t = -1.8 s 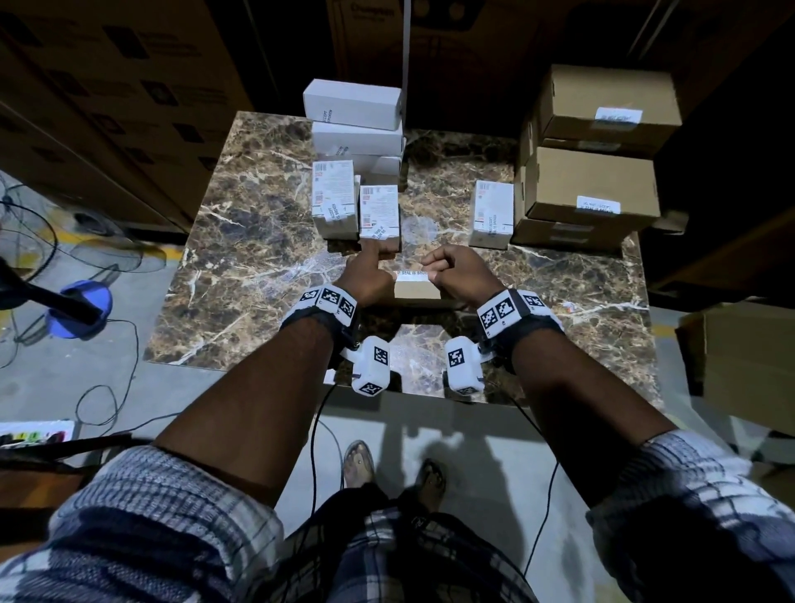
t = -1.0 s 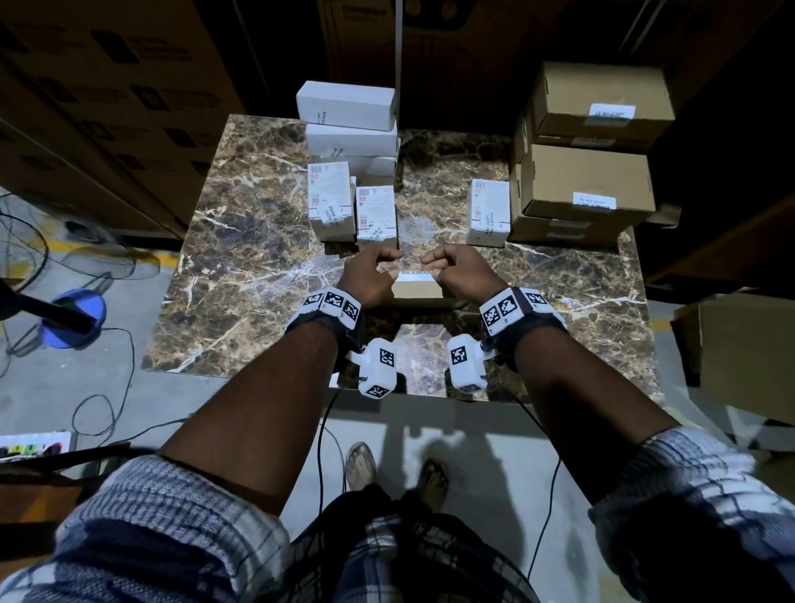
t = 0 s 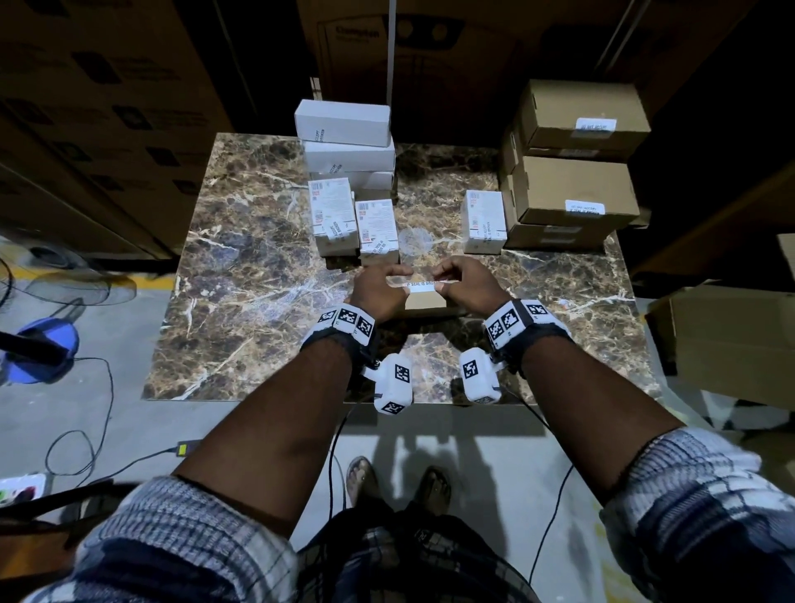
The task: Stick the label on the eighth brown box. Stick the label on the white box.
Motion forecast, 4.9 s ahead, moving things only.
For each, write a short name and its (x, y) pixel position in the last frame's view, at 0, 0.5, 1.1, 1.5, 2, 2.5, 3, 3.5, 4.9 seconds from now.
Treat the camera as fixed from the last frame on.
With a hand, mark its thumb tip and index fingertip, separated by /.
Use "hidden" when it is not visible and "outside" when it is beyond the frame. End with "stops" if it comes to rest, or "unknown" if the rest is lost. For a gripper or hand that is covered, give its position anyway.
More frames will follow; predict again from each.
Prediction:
brown cardboard box: (424, 295) (428, 295) (523, 182) (590, 167) stops
small white printed box: (333, 213) (333, 213) (333, 213) (333, 213) (333, 213) (333, 213) (333, 213) (333, 212) (449, 286)
left hand: (405, 288)/(411, 271) (406, 287)/(410, 281) (513, 196)/(504, 176) (567, 203)/(588, 180) (553, 204)/(574, 185) (542, 203)/(562, 181) (406, 233)/(408, 210) (309, 244)/(312, 213) (443, 269)/(436, 262)
right hand: (435, 286)/(435, 278) (441, 287)/(444, 281) (555, 187)/(560, 180) (627, 198)/(635, 187) (630, 203)/(636, 193) (625, 200)/(635, 184) (458, 235)/(454, 219) (350, 249)/(353, 215) (453, 308)/(463, 266)

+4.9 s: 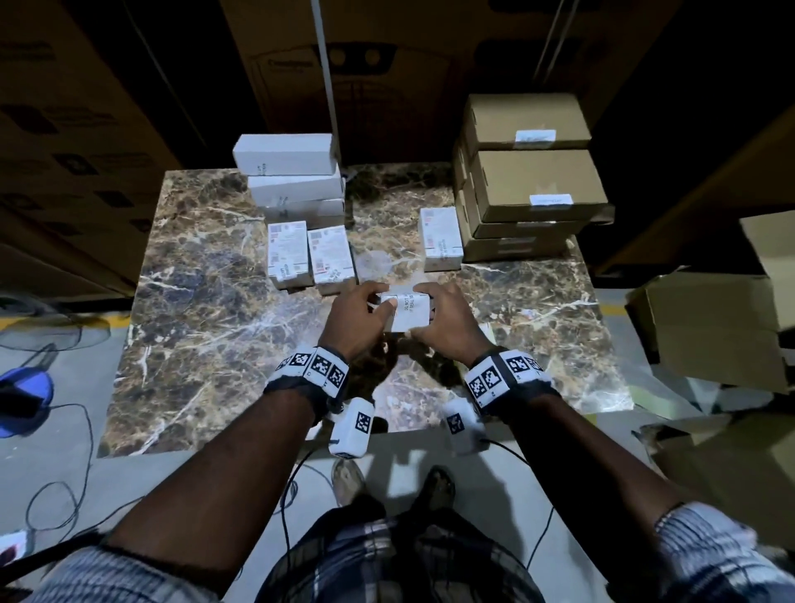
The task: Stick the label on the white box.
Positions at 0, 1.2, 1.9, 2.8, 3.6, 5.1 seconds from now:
small white printed box: (406, 311) (414, 312) (413, 312) (409, 284) (383, 285) (405, 350)
white printed seal label: (407, 303) (407, 305) (410, 305) (392, 323) (387, 305) (387, 300)
left hand: (394, 297)/(388, 289) (393, 295)/(394, 305) (399, 294)/(390, 312) (384, 316)/(376, 326) (379, 307)/(374, 325) (376, 301)/(368, 305)
right hand: (410, 334)/(417, 290) (407, 323)/(415, 299) (405, 325)/(414, 303) (424, 320)/(407, 309) (385, 289)/(385, 286) (396, 296)/(395, 302)

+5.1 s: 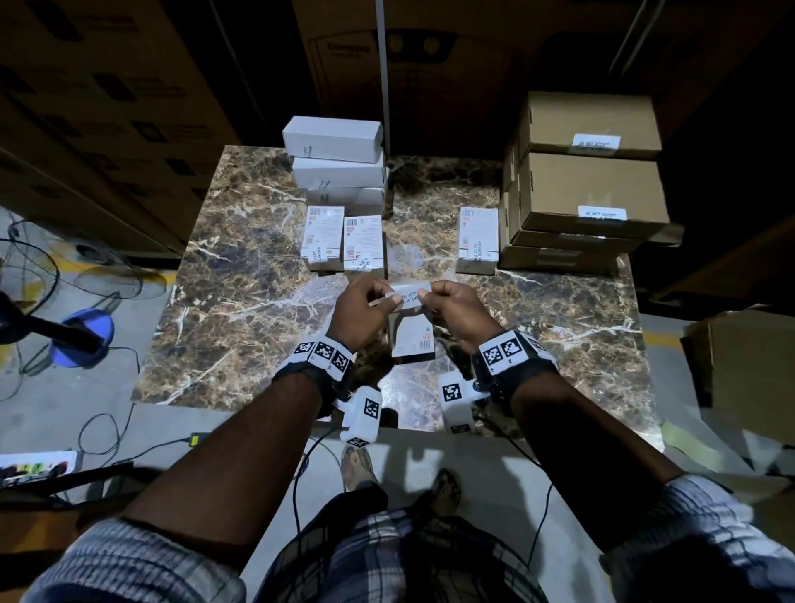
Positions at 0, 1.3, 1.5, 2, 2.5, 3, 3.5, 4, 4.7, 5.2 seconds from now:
small white printed box: (412, 336) (412, 336) (407, 368) (407, 361) stops
white printed seal label: (409, 296) (407, 318) (413, 317) (408, 323) (408, 321) (406, 313) (407, 314) (409, 318) (418, 318) (418, 318)
left hand: (397, 296)/(389, 299) (385, 325)/(391, 295) (390, 328)/(384, 304) (402, 356)/(386, 311) (381, 327)/(402, 321) (396, 315)/(392, 325) (396, 323)/(386, 324) (403, 333)/(392, 311) (410, 356)/(402, 317) (409, 357)/(401, 318)
right hand: (419, 293)/(417, 299) (419, 316)/(423, 312) (419, 317)/(425, 317) (421, 320)/(426, 319) (417, 304)/(413, 298) (408, 306)/(414, 298) (408, 313)/(415, 305) (412, 317)/(421, 310) (419, 318)/(428, 311) (413, 335)/(428, 311)

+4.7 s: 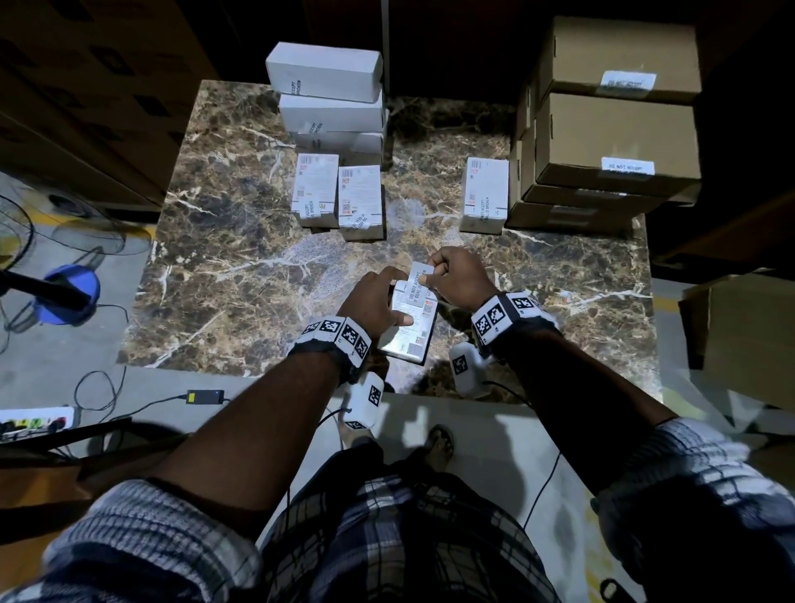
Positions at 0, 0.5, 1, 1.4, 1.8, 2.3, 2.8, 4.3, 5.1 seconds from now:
small white printed box: (410, 323) (409, 324) (409, 323) (409, 323) (409, 323) (410, 303) (405, 264) (402, 275) (399, 275)
white printed seal label: (419, 280) (419, 280) (419, 279) (420, 280) (420, 281) (422, 256) (405, 252) (402, 255) (400, 258)
left hand: (409, 320)/(402, 279) (409, 321)/(401, 280) (407, 322)/(400, 281) (408, 320)/(398, 281) (408, 319)/(399, 281) (407, 288)/(398, 258) (383, 273)/(391, 239) (402, 287)/(388, 254) (398, 288)/(387, 246)
right hand: (420, 280)/(429, 273) (414, 299)/(429, 273) (401, 288)/(428, 272) (406, 298)/(435, 277) (406, 300)/(435, 282) (414, 265)/(424, 267) (404, 273)/(417, 250) (393, 266)/(420, 262) (392, 249)/(421, 250)

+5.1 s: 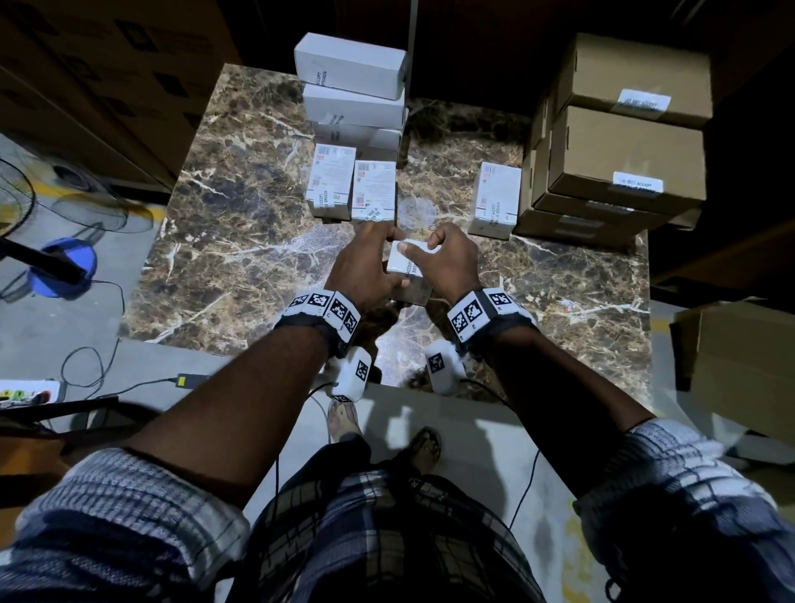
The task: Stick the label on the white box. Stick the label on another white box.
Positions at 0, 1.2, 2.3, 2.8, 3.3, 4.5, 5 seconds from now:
small white printed box: (409, 270) (408, 269) (412, 252) (456, 204) (497, 181) (507, 183) (507, 183)
white printed seal label: (411, 252) (411, 258) (415, 235) (464, 173) hidden hidden hidden
left hand: (407, 282)/(399, 240) (404, 279)/(397, 237) (394, 258)/(400, 205) (443, 210)/(437, 178) (486, 186)/(475, 172) (342, 213)/(344, 199) (341, 229)/(352, 201)
right hand: (404, 243)/(432, 246) (423, 240)/(429, 247) (411, 260)/(437, 228) (479, 194)/(477, 200) (505, 220)/(515, 190) (383, 227)/(390, 199) (390, 242)/(389, 202)

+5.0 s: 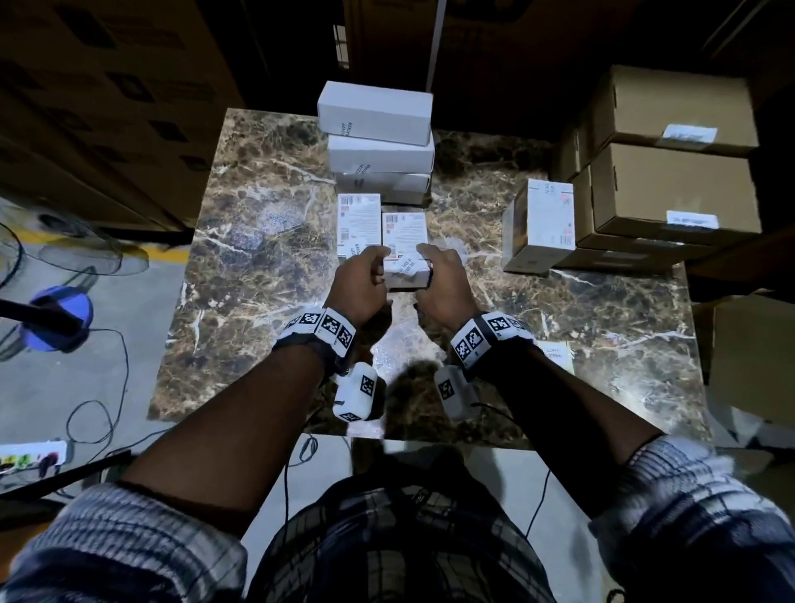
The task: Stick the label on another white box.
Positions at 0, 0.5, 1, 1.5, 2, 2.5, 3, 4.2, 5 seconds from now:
small white printed box: (405, 247) (413, 274) (412, 302) (404, 298) (408, 289) (399, 298) (405, 296) (429, 323) (429, 323)
white printed seal label: (405, 265) (405, 263) (410, 289) (404, 287) (408, 276) (397, 276) (394, 271) (414, 288) (575, 339)
left hand: (379, 285)/(387, 254) (397, 278)/(398, 244) (394, 285)/(386, 277) (385, 274)/(380, 280) (389, 262)/(387, 264) (390, 263)/(393, 260) (383, 275)/(385, 257) (400, 276)/(403, 261) (519, 320)/(525, 309)
right hand: (428, 291)/(423, 248) (426, 277)/(432, 262) (408, 317)/(434, 298) (390, 309)/(407, 270) (393, 296)/(410, 277) (383, 321)/(403, 269) (392, 320)/(426, 278) (417, 313)/(421, 283) (595, 334)/(589, 355)

